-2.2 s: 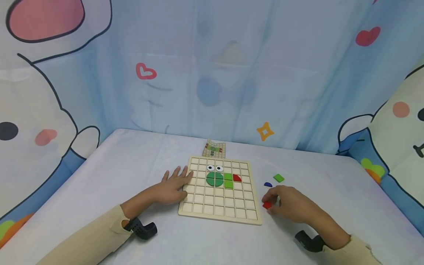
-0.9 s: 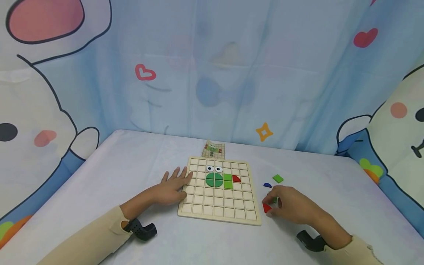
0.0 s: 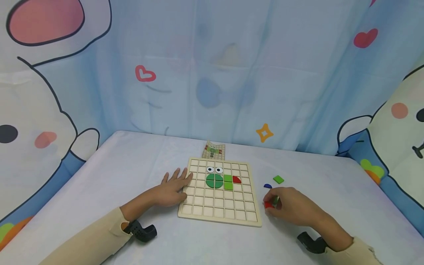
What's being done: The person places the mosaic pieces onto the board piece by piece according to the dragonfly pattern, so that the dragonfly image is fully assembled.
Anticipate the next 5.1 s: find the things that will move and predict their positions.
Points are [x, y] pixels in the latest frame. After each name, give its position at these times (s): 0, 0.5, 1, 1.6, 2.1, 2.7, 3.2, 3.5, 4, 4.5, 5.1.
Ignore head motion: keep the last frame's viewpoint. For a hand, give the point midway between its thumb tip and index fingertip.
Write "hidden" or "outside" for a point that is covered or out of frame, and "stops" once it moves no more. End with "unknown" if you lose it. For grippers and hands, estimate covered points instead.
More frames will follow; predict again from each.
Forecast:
red quarter-circle piece: [268, 205] [269, 203] [263, 198] [239, 186] [238, 184] [236, 185] stops
right hand: [275, 206] [275, 205] [269, 198] [247, 187] [246, 185] [247, 186] [247, 186] [248, 186] [248, 186] [249, 184] [276, 192]

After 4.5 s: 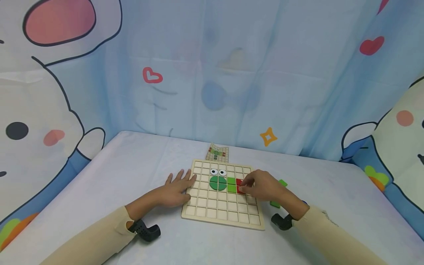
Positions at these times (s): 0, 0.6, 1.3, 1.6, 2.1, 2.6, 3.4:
green square piece: [275, 205] [275, 205] [276, 202] [276, 202] [271, 195] [255, 190] [212, 177]
right hand: [252, 187] [279, 196] [287, 202] [287, 202] [281, 197] [265, 190] [223, 176]

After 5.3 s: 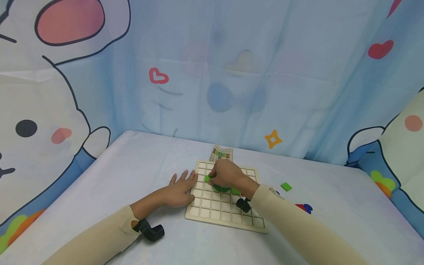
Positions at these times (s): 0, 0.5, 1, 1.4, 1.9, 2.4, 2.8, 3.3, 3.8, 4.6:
green square piece: [286, 187] [286, 187] [286, 187] [286, 187] [287, 187] [286, 186] [287, 187] [286, 188] [285, 184] [271, 181]
right hand: [221, 179] [233, 172] [273, 175] [293, 179] [295, 185] [296, 186] [297, 188] [297, 189] [295, 185] [281, 180]

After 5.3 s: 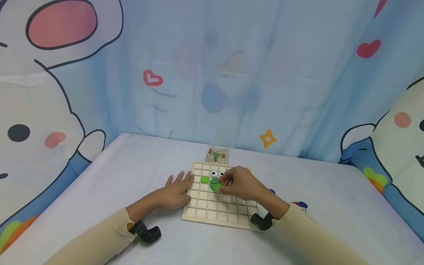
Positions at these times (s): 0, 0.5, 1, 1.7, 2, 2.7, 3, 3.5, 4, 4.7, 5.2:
green square piece: [218, 187] [205, 185] stops
right hand: [231, 186] [216, 184] [216, 185] [216, 186] [216, 187] [242, 191] [259, 198] [282, 204] [302, 202] stops

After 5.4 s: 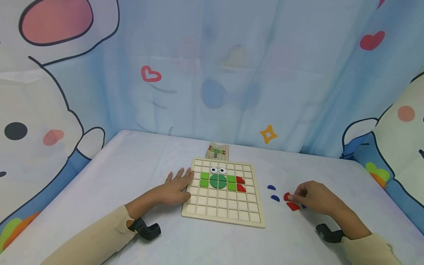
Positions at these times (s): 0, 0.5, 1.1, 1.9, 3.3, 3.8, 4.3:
red quarter-circle piece: [288, 197] [286, 197] [285, 196] [285, 192] [265, 191] [220, 180] [200, 173]
right hand: [302, 197] [301, 193] [297, 195] [298, 193] [276, 189] [234, 179] [213, 173]

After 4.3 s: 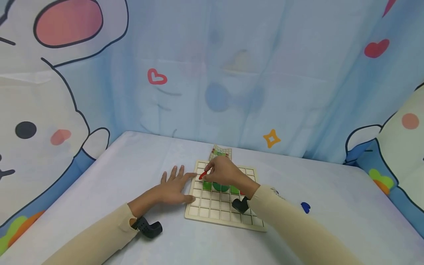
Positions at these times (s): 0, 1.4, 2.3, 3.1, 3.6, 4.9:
right hand: [216, 176] [213, 178] [278, 196] [307, 211] stops

